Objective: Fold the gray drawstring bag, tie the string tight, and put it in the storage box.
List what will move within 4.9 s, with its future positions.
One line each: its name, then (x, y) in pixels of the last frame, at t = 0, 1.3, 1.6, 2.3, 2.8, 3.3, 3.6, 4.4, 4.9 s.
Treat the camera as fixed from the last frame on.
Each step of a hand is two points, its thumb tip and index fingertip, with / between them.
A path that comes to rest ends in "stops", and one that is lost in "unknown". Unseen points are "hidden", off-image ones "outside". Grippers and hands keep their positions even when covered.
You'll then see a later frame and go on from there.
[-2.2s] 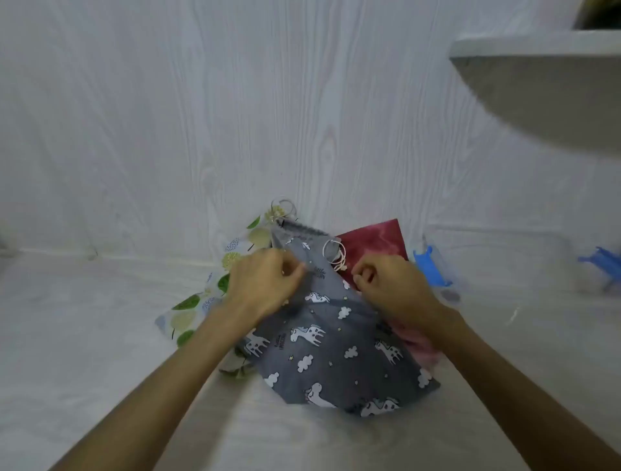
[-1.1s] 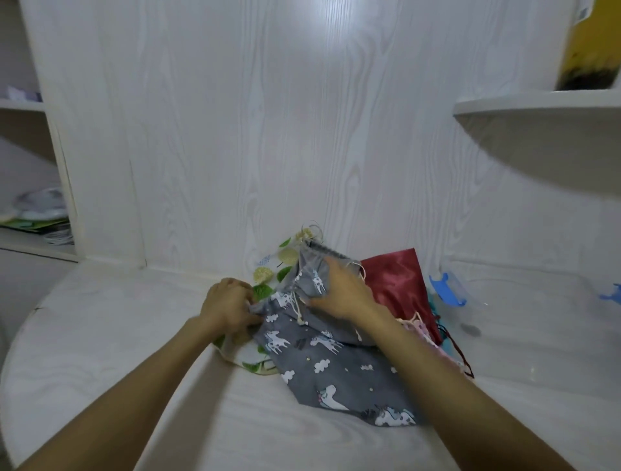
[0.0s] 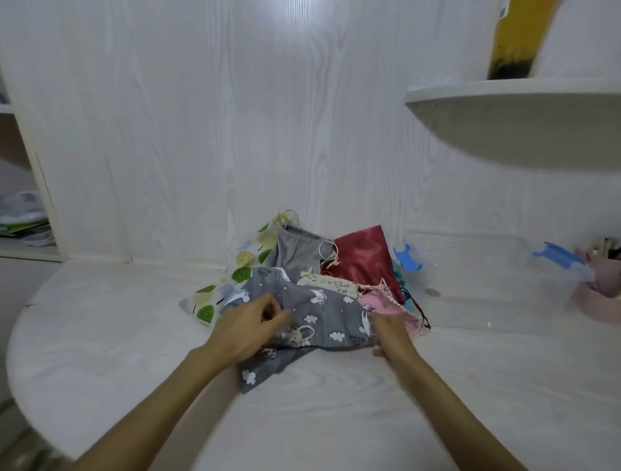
gray unicorn-print drawstring bag: (296, 320) (282, 322) (281, 323) (286, 305) (296, 297) (298, 295) (298, 295) (300, 309) (300, 307)
left hand: (293, 310)/(279, 317) (175, 297)/(184, 320) (220, 299)/(214, 287) (290, 241)/(294, 255) (308, 245)/(300, 257) (310, 222)/(311, 222) (310, 241)/(311, 233) (320, 248)/(323, 251) (329, 248)/(334, 255)
right hand: (370, 317)/(367, 322) (435, 325)/(438, 335) (420, 343)/(415, 314) (330, 247)/(332, 265) (337, 240)/(345, 239) (306, 242)/(308, 235) (322, 227)/(322, 232) (330, 252)/(329, 252) (331, 240)/(325, 251)

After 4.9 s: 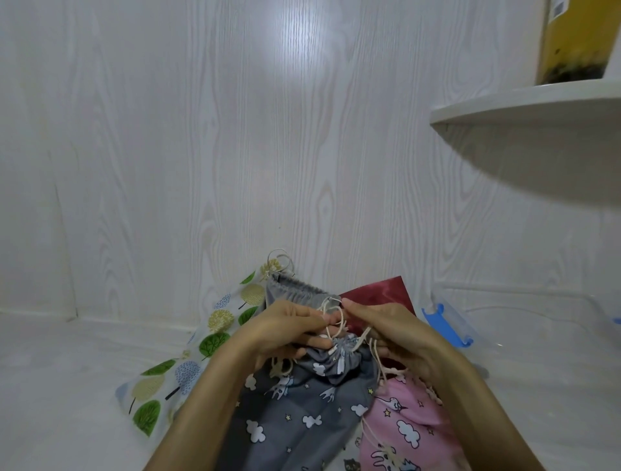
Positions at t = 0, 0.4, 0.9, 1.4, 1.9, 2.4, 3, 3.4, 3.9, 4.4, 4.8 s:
gray unicorn-print drawstring bag: (293, 408) (294, 408) (288, 436) (297, 428) (302, 409) (294, 406) (296, 396) (300, 388) (299, 392) (301, 395) (305, 391)
left hand: (337, 313)/(345, 323) (329, 303)/(342, 315) (370, 362)/(367, 383) (368, 345)/(366, 377) (347, 319)/(352, 339) (336, 307)/(338, 338) (328, 301)/(336, 317) (333, 286)/(336, 294) (343, 306)/(343, 299) (339, 304)/(343, 295) (341, 297)/(340, 293)
right hand: (339, 301)/(330, 316) (345, 309)/(346, 316) (370, 291)/(406, 326) (370, 309)/(351, 302) (366, 296)/(356, 322) (357, 280)/(392, 321) (343, 307)/(343, 311) (329, 303)/(326, 299) (336, 308)/(326, 310) (338, 310)/(339, 330) (340, 304)/(329, 302)

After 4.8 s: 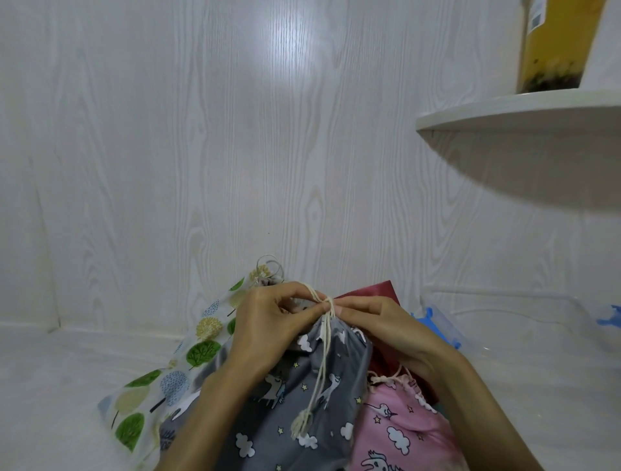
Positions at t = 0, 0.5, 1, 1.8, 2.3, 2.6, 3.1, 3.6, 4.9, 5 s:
gray unicorn-print drawstring bag: (293, 400) (290, 405) (292, 402) (290, 396) (286, 392) (285, 422) (285, 445) (293, 426) (284, 404) (283, 404)
left hand: (329, 304)/(328, 300) (329, 307)/(327, 313) (315, 303)/(318, 308) (312, 287)/(318, 296) (294, 269)/(307, 272) (329, 313)/(327, 335) (379, 359)/(385, 400) (346, 322)/(362, 349) (319, 314)/(321, 310) (314, 315)/(319, 313)
right hand: (329, 311)/(317, 308) (341, 302)/(345, 309) (375, 265)/(386, 288) (341, 292)/(342, 297) (342, 306)/(336, 320) (349, 308)/(372, 339) (319, 290)/(301, 291) (340, 330)/(335, 330) (316, 320)/(304, 308) (313, 320)/(304, 307)

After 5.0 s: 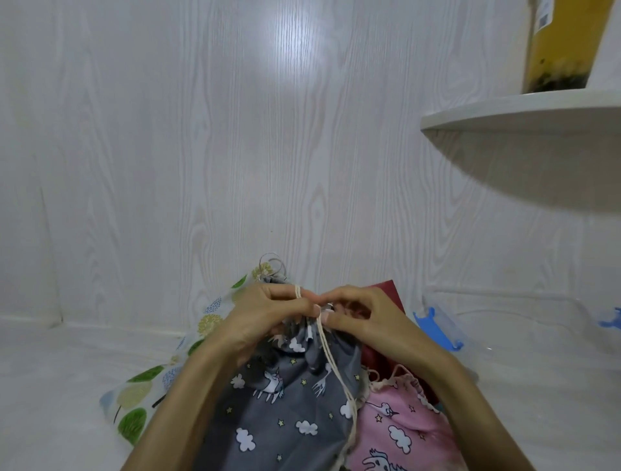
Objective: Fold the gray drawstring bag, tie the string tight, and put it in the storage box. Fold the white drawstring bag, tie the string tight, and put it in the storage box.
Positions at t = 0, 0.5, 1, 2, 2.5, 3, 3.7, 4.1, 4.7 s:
gray unicorn-print drawstring bag: (286, 400) (289, 403) (288, 401) (280, 411) (271, 434) (391, 221) (522, 379) stops
white cat-print drawstring bag: (350, 461) (350, 461) (350, 461) (350, 461) (350, 461) (350, 461) (350, 461) (350, 461) (328, 293)
left hand: (318, 313)/(322, 310) (324, 307)/(324, 295) (322, 298)/(321, 287) (312, 329)/(311, 317) (252, 451)/(245, 349) (369, 193)/(366, 195) (452, 303)/(460, 304) (315, 367)/(322, 364) (294, 250)/(294, 246)
right hand: (317, 317)/(307, 305) (323, 317)/(320, 318) (325, 300)/(318, 298) (348, 290)/(357, 303) (325, 440)/(300, 357) (453, 206)/(447, 171) (538, 318)/(522, 325) (392, 346)/(372, 342) (361, 263)/(353, 249)

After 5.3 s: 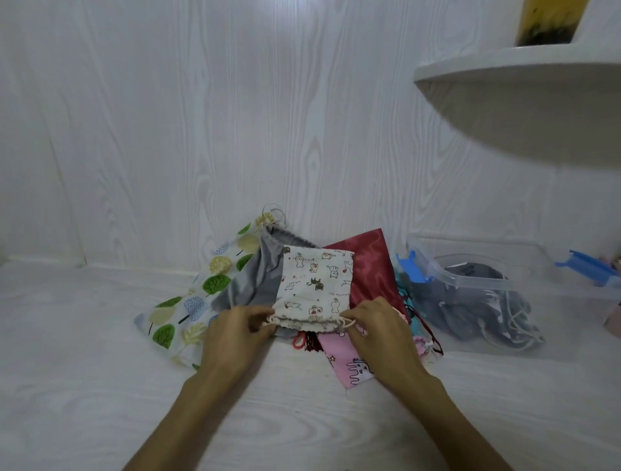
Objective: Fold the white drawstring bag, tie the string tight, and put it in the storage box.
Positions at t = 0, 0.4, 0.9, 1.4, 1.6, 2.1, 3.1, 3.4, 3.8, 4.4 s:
white cat-print drawstring bag: (313, 287) (313, 288) (312, 292) (313, 292) (312, 295) (311, 300) (311, 274) (312, 269) (312, 273) (327, 325)
left hand: (274, 322)/(277, 306) (242, 307)/(243, 309) (272, 329)/(276, 323) (262, 305)/(253, 330) (252, 318)/(247, 334) (295, 342)/(295, 367) (279, 219)/(289, 221) (287, 216)/(298, 222) (305, 218)/(316, 220) (359, 305)/(358, 325)
right hand: (349, 325)/(339, 314) (364, 326)/(365, 320) (334, 332)/(338, 314) (355, 308)/(359, 327) (351, 320)/(351, 341) (325, 345)/(346, 329) (320, 254)/(314, 269) (333, 251)/(324, 267) (320, 269)/(318, 288) (336, 231)/(342, 256)

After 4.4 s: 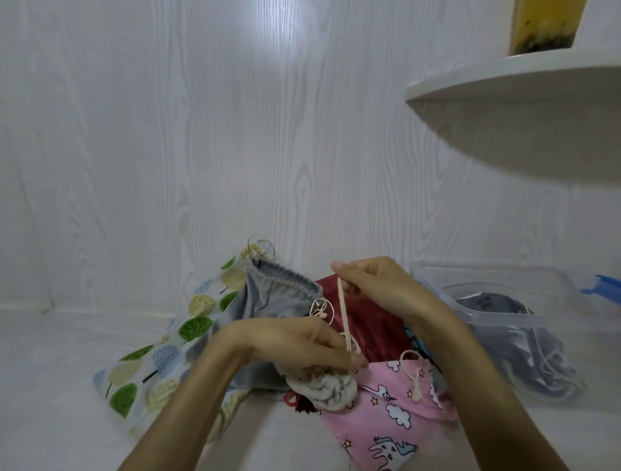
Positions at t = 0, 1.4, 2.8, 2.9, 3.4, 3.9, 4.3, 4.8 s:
white cat-print drawstring bag: (320, 385) (301, 337) (295, 329) (294, 332) (299, 338) (303, 328) (307, 319) (298, 331)
left hand: (359, 355)/(360, 379) (312, 294)/(315, 290) (287, 257)/(292, 266) (285, 260)/(291, 268) (306, 269)/(314, 273) (298, 253)/(307, 255) (282, 255)/(294, 253) (281, 246)/(292, 249)
right hand: (328, 263)/(337, 293) (333, 282)/(325, 281) (377, 269)/(374, 272) (380, 275)/(368, 270) (321, 300)/(305, 287) (332, 265)/(334, 275) (340, 284)/(342, 289) (322, 290)/(329, 313)

